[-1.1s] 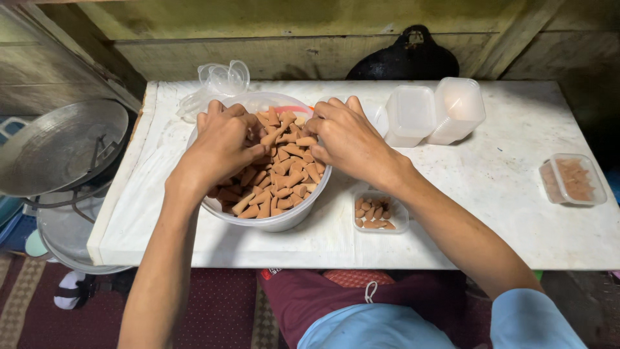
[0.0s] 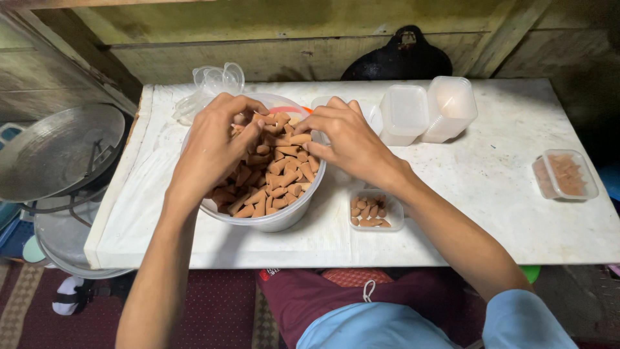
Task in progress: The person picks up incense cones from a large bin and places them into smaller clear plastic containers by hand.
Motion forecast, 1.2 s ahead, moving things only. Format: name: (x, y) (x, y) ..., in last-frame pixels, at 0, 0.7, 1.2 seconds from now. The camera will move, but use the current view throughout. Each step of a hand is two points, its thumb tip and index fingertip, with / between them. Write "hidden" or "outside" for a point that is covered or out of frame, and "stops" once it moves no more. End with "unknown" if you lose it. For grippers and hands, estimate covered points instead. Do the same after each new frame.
small bunch of brown incense cones: (256, 118) (382, 204) (386, 210)
brown incense cone: (300, 139) (405, 195) (397, 205)
left hand: (262, 124)/(263, 116) (381, 208)/(385, 205) (383, 205)/(386, 202)
right hand: (307, 148)/(302, 136) (409, 200)/(403, 187) (400, 209)/(400, 204)

